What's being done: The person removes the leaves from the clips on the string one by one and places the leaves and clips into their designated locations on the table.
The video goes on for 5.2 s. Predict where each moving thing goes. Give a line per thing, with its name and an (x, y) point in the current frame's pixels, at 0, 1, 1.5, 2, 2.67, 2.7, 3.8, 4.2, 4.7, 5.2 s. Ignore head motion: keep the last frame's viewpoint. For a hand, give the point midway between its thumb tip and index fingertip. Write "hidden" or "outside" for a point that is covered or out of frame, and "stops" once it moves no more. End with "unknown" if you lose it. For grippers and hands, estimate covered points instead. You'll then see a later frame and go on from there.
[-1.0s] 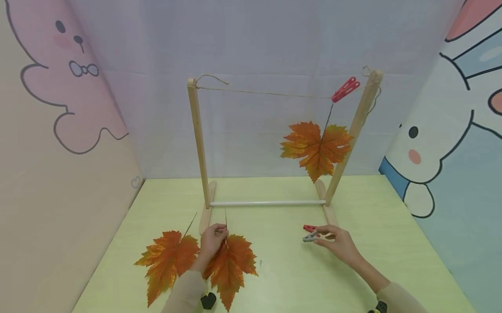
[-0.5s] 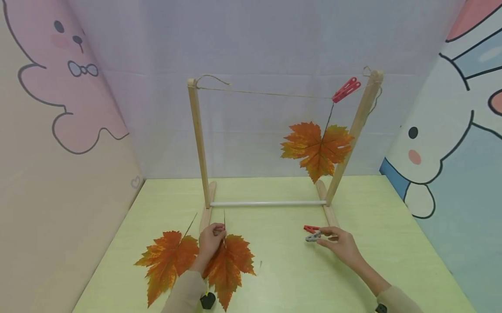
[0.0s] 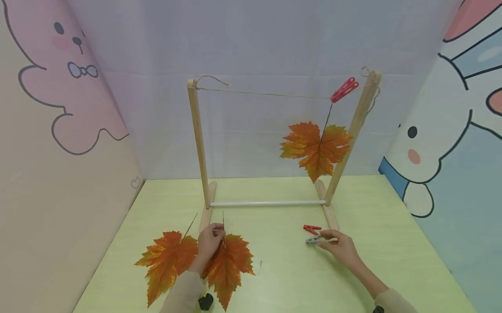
orange maple leaf: (227, 264) (242, 267) stops
left hand: (223, 230) (222, 227) (224, 226) (228, 222) (241, 204) (243, 203) (268, 173) (277, 165) (292, 152) (311, 135)
right hand: (317, 239) (319, 244) (320, 245) (319, 245) (319, 240) (320, 240) (324, 207) (323, 192) (332, 167) (339, 136)

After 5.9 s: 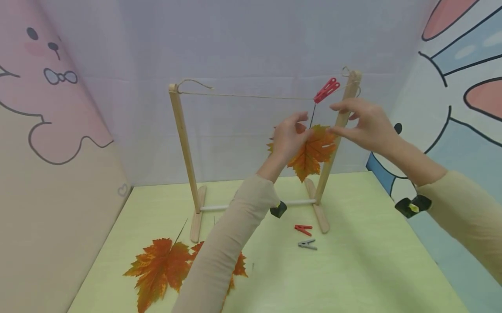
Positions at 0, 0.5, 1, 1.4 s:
right hand: (329, 120) (335, 101) (336, 84) (329, 79)

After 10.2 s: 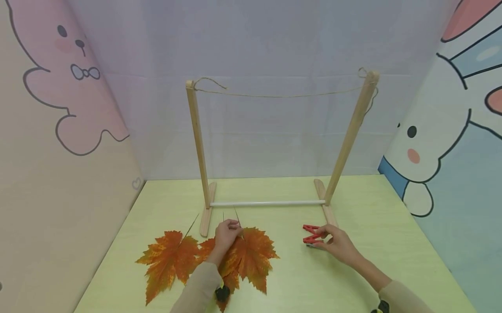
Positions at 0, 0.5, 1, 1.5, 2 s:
red clothespin: (314, 239) (317, 245) (317, 250) (315, 254) (315, 256)
left hand: (240, 226) (240, 228) (239, 227) (234, 227) (224, 234)
right hand: (313, 240) (317, 246) (317, 250) (314, 254) (314, 258)

